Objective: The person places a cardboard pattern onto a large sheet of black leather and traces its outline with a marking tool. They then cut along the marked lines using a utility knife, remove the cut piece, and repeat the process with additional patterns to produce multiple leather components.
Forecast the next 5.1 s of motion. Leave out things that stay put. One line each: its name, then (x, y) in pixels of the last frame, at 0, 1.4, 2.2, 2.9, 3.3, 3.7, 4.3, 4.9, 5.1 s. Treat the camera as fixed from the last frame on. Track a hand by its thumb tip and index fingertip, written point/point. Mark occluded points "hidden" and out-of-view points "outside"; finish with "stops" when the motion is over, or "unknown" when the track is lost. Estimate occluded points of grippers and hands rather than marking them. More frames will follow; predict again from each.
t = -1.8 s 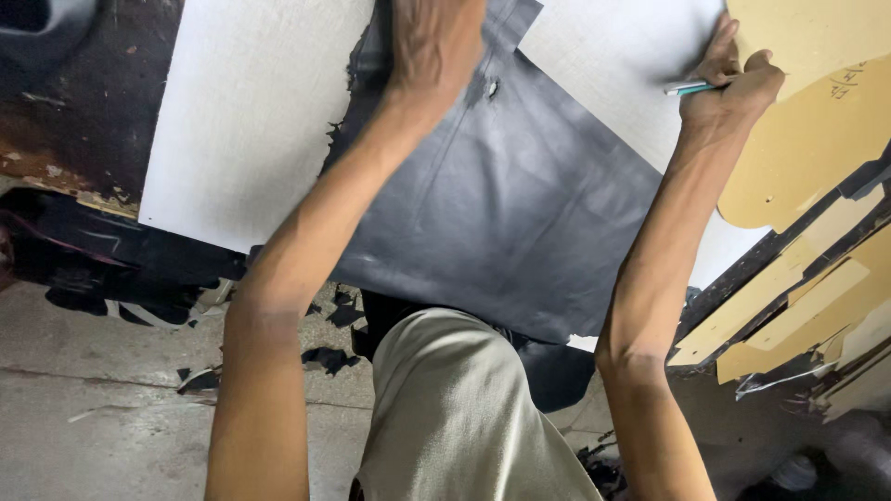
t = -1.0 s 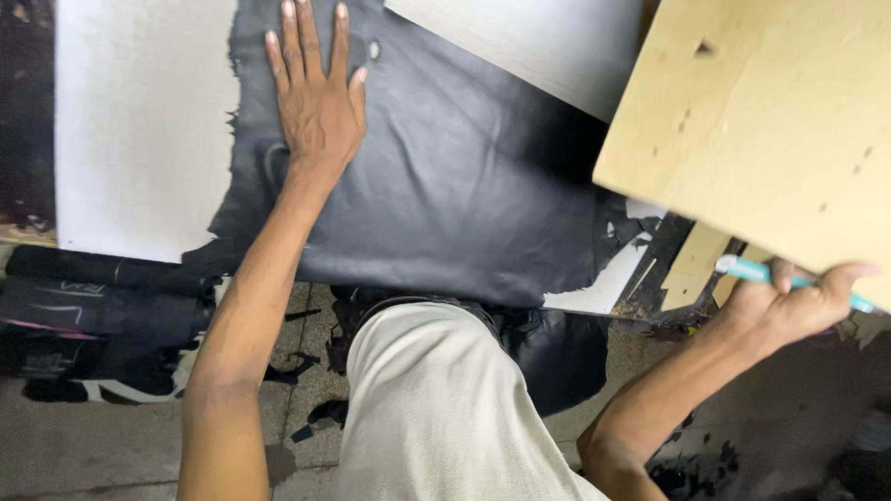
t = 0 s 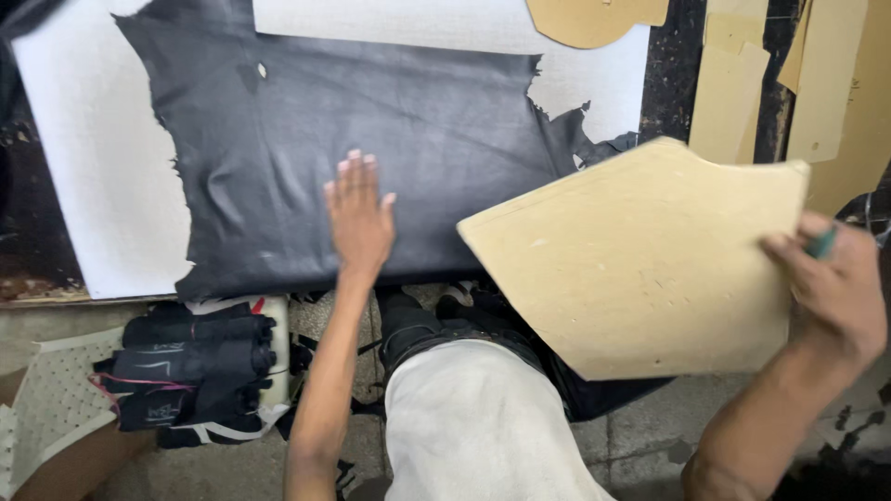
large tan cardboard pattern with triangular hole: (647, 264) (459, 160) (443, 184) (397, 137) (405, 140) (416, 136) (404, 140) (415, 139) (411, 143)
teal utility knife: (821, 244) (554, 52) (549, 305) (537, 271) (556, 261) (563, 258) (564, 254) (559, 214) (550, 216)
left hand: (391, 193)/(365, 158) (207, 223)/(164, 202) (188, 227)/(162, 199) (258, 266)/(219, 235) (265, 266)/(248, 242) (268, 257)/(254, 239) (264, 260)/(261, 253) (271, 274)/(268, 266) (269, 275)/(267, 265)
right hand: (769, 242)/(763, 244) (509, 53)/(548, 65) (539, 265)/(540, 273) (517, 236)/(522, 242) (527, 251)/(542, 235) (537, 252)/(547, 232) (538, 244)/(547, 225) (526, 247)/(558, 182) (526, 249)/(551, 182)

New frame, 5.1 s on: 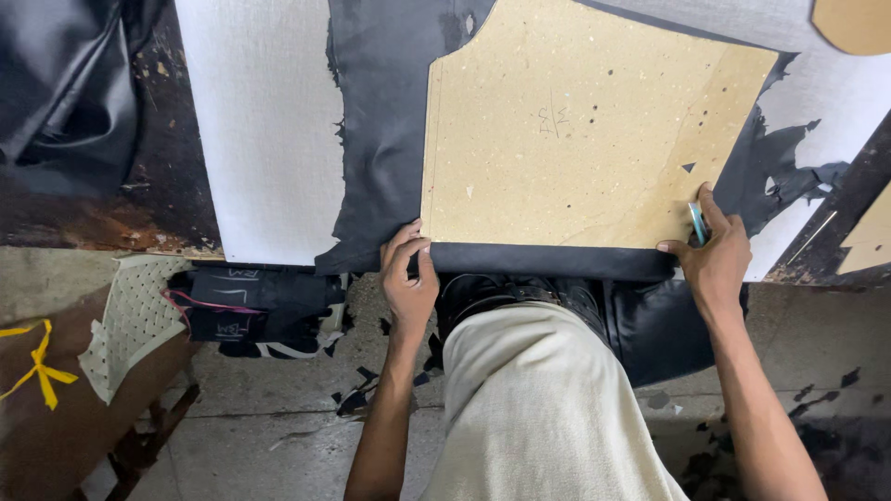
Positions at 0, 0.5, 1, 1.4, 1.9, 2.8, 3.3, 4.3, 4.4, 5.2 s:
large tan cardboard pattern with triangular hole: (582, 132) (588, 138) (719, 191) (679, 178) (570, 123) (551, 117) (556, 130) (565, 136) stops
teal utility knife: (697, 223) (704, 222) (701, 220) (698, 219) (695, 217) (709, 283) (718, 290) outside outside (845, 73)
left hand: (427, 247)/(429, 239) (429, 253)/(431, 244) (641, 336)/(640, 350) (614, 326)/(620, 331) (334, 250)/(321, 227) (460, 250)/(447, 230) (482, 259)/(463, 235) (588, 193)/(517, 70) (577, 198)/(509, 78) (597, 199)/(540, 66)
right hand: (661, 249)/(709, 189) (666, 249)/(714, 186) (691, 237)/(696, 218) (687, 213)/(705, 203) (654, 240)/(705, 183) (699, 278)/(713, 262) (705, 281)/(722, 265) (554, 1)/outside outside (849, 104)/(863, 57)

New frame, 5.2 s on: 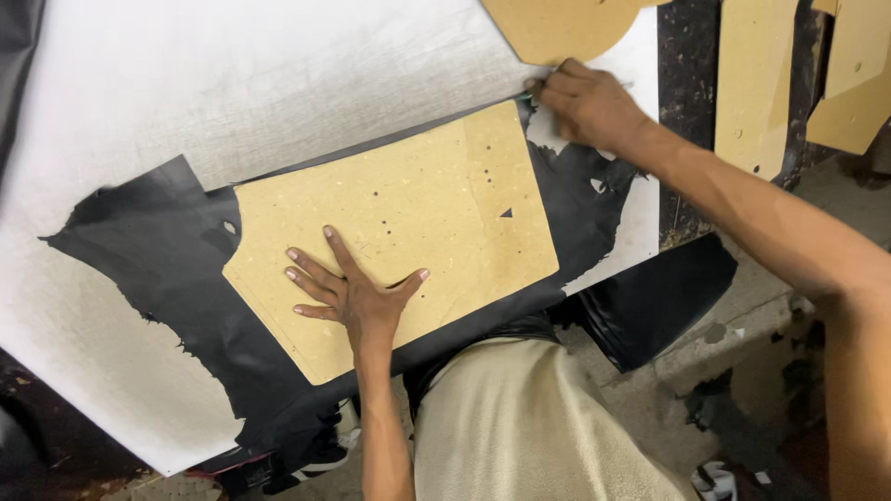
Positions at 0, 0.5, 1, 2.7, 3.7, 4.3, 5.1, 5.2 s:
teal utility knife: (530, 95) (524, 103) hidden hidden (314, 270) (290, 255) (301, 156) (295, 141)
left hand: (431, 276)/(324, 233) (435, 274)/(319, 235) (441, 282)/(328, 244) (386, 309)/(342, 307) (429, 303)/(427, 286) (391, 295)/(353, 277) (384, 288)/(347, 271) (384, 288)/(347, 272)
right hand: (553, 107)/(529, 82) (522, 105)/(520, 83) (587, 261)/(589, 242) (493, 225)/(462, 225) (362, 312)/(345, 322) (310, 242)/(278, 251) (324, 186)/(302, 201) (321, 167)/(303, 184)

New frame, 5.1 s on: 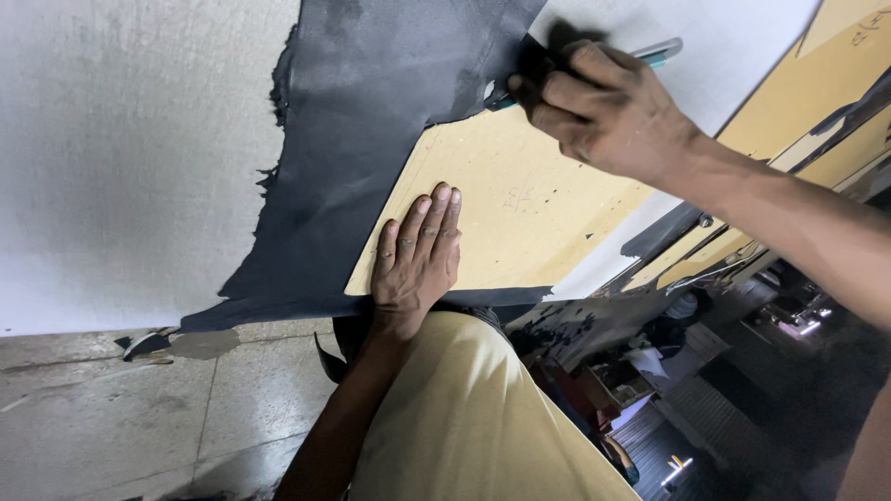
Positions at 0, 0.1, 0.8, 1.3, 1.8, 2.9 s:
teal utility knife: (592, 75) (610, 58) (623, 175) (509, 348) (356, 319) hidden
thin black leather strip: hidden hidden (595, 162) (518, 310) hidden hidden
left hand: (458, 234)/(455, 193) (457, 233)/(455, 193) (466, 283)/(449, 238) (453, 286)/(440, 222) (402, 253)/(456, 178) (456, 281)/(498, 196)
right hand: (552, 113)/(524, 100) (577, 99)/(549, 90) (585, 183)/(610, 184) (490, 335)/(491, 332) (374, 333)/(358, 311) (554, 339)/(553, 320)

